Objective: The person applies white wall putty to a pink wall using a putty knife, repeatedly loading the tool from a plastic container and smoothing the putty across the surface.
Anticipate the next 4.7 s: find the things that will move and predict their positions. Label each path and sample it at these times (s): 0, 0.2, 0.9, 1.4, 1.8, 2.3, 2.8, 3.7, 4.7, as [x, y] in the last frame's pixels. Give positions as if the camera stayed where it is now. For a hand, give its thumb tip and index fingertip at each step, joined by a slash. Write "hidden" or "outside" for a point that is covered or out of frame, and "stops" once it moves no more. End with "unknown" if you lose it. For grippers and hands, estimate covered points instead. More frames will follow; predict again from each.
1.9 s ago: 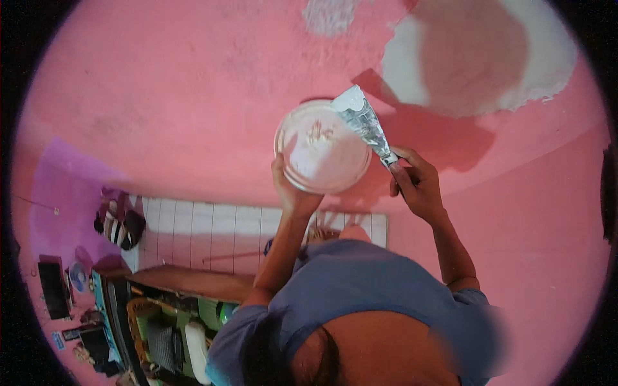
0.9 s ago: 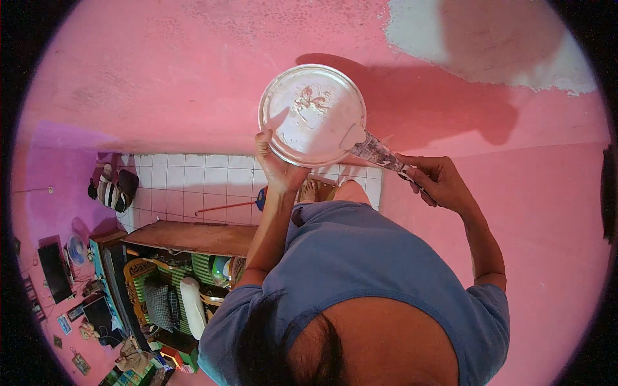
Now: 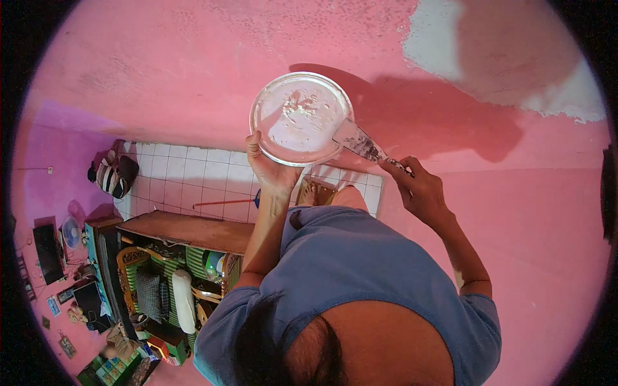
round white plastic lid with putty: [301, 119] [301, 119] [298, 114] [290, 111] [296, 111] [295, 113] [290, 118] [295, 116] [304, 122]
metal putty knife with black handle: [375, 154] [382, 157] [371, 147] [387, 156] [376, 161] [393, 138] [387, 139] [372, 150] [373, 140]
left hand: [254, 133]/[277, 108] [254, 133]/[274, 109] [249, 133]/[275, 106] [246, 137]/[269, 105] [239, 139]/[270, 105] [250, 139]/[278, 107] [249, 145]/[273, 115] [258, 130]/[285, 108] [261, 128]/[292, 111]
right hand: [399, 179]/[384, 161] [411, 181]/[395, 165] [391, 174]/[384, 154] [406, 178]/[398, 164] [398, 171]/[382, 171] [417, 159]/[407, 135] [407, 159]/[399, 135] [393, 163]/[382, 150] [394, 162]/[384, 143]

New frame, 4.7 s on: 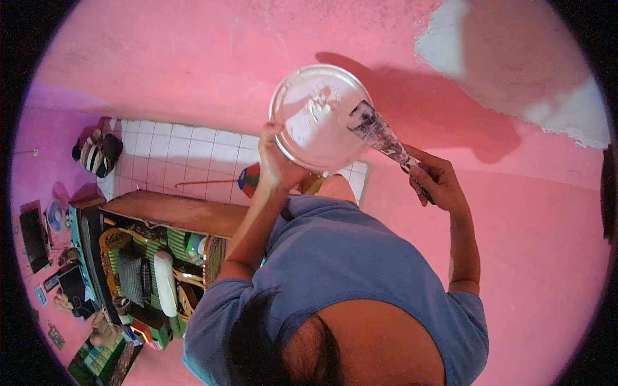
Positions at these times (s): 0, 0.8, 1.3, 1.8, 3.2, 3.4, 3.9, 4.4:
round white plastic lid with putty: [322, 118] [376, 132] [374, 135] hidden [354, 135] [356, 133] [360, 127] [355, 121]
metal putty knife with black handle: [390, 146] [551, 58] hidden hidden [544, 69] hidden [549, 50] [511, 67]
left hand: [276, 121]/[307, 103] [312, 120]/[348, 92] [317, 122]/[352, 98] unknown
right hand: [410, 171]/[400, 150] [529, 98]/[557, 86] [534, 60]/[557, 45] [549, 73]/[570, 55] [526, 113]/[547, 91] unknown

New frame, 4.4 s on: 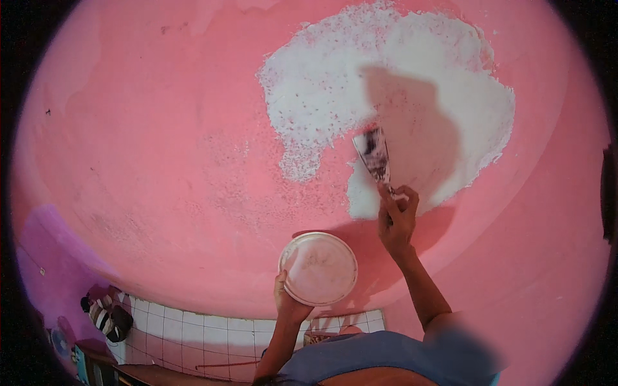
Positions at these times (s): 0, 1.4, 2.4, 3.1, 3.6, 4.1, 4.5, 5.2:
round white plastic lid with putty: [319, 268] [312, 269] hidden [306, 266] [311, 273] [317, 273] [313, 273] [310, 271]
metal putty knife with black handle: [380, 172] [341, 107] [369, 150] [358, 115] [378, 75] [375, 75] [378, 63] [362, 90]
right hand: [386, 200]/[381, 181] [355, 152]/[343, 131] [376, 180]/[370, 161] [391, 148]/[366, 129] [429, 95]/[396, 82] [424, 93]/[396, 74] [430, 89]/[404, 72] [390, 138]/[370, 112]

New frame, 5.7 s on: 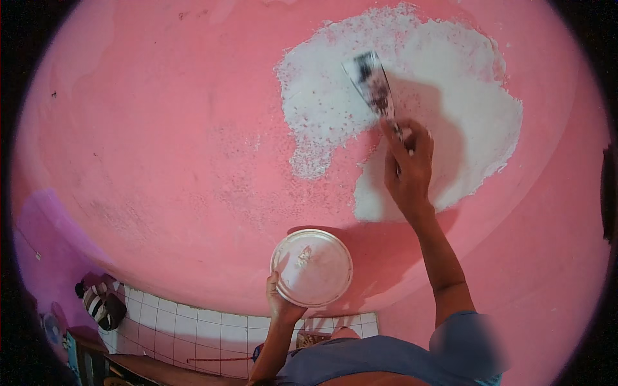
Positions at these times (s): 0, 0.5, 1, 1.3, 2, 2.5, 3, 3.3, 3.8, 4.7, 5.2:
round white plastic lid with putty: [312, 267] [308, 268] [303, 269] [310, 267] [298, 271] [291, 272] [286, 274] [284, 279] [289, 273] stops
metal putty knife with black handle: [382, 105] [397, 124] [392, 152] [386, 88] [339, 155] [334, 125] [345, 133] [356, 195] [365, 143] [369, 137] [401, 105]
right hand: [397, 157]/[385, 128] [406, 161]/[397, 138] [397, 180]/[387, 160] [397, 134]/[387, 108] [350, 185]/[337, 168] [342, 165]/[332, 142] [347, 175]/[340, 153] [360, 217]/[353, 201] [371, 175]/[365, 155] [368, 174]/[364, 152] [397, 149]/[397, 124]

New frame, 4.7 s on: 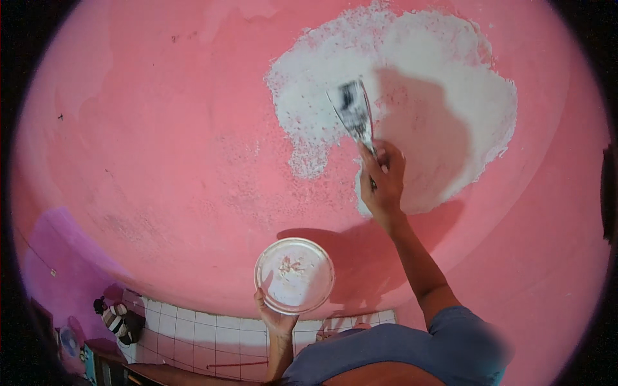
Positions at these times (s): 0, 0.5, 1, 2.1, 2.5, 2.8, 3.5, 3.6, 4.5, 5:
round white plastic lid with putty: [295, 276] [298, 275] [301, 277] [305, 273] [301, 269] stops
metal putty knife with black handle: [362, 133] [389, 97] [386, 167] [376, 158] [369, 233] [357, 258] [388, 257] [383, 242] [367, 244] [368, 243]
left hand: [258, 289]/[273, 269] [260, 288]/[276, 267] [262, 287]/[279, 266] [269, 284]/[283, 263] [265, 285]/[280, 262] [267, 284]/[282, 260] [270, 297]/[280, 270] [274, 296]/[280, 271] [298, 288]/[298, 267] [283, 293]/[290, 270]
right hand: [366, 170]/[359, 148] [391, 142]/[386, 116] [392, 193]/[385, 174] [379, 189]/[379, 168] [390, 247]/[373, 225] [375, 275]/[364, 259] [410, 261]/[393, 254] [405, 248]/[388, 242] [391, 252]/[381, 243] [392, 240]/[375, 240]

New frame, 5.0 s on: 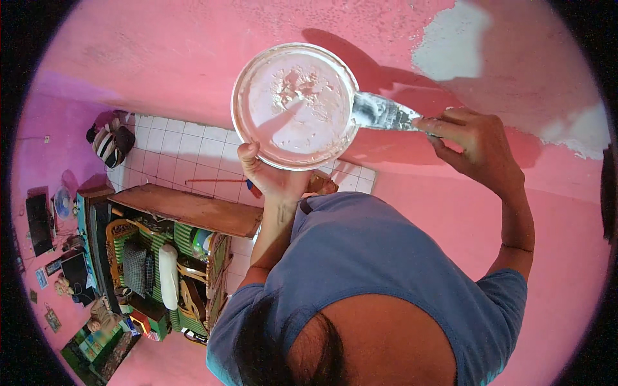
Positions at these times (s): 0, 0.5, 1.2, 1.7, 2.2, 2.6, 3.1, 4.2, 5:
round white plastic lid with putty: [295, 106] [314, 106] [335, 117] [350, 113] [356, 115] [362, 117] [361, 115] [359, 114] [350, 112]
metal putty knife with black handle: [406, 120] [405, 124] [396, 119] [455, 106] [552, 61] [544, 44] [543, 38] [556, 70] [531, 20]
left hand: [249, 143]/[276, 104] [256, 135]/[294, 98] [275, 134]/[310, 104] [266, 120]/[316, 85] unknown
right hand: [439, 139]/[420, 124] [435, 141]/[422, 124] [422, 142]/[414, 120] [476, 149]/[473, 121] [567, 111]/[574, 73] [565, 98]/[565, 59] [560, 92]/[562, 49] [570, 119]/[573, 85] [550, 76]/[552, 37]

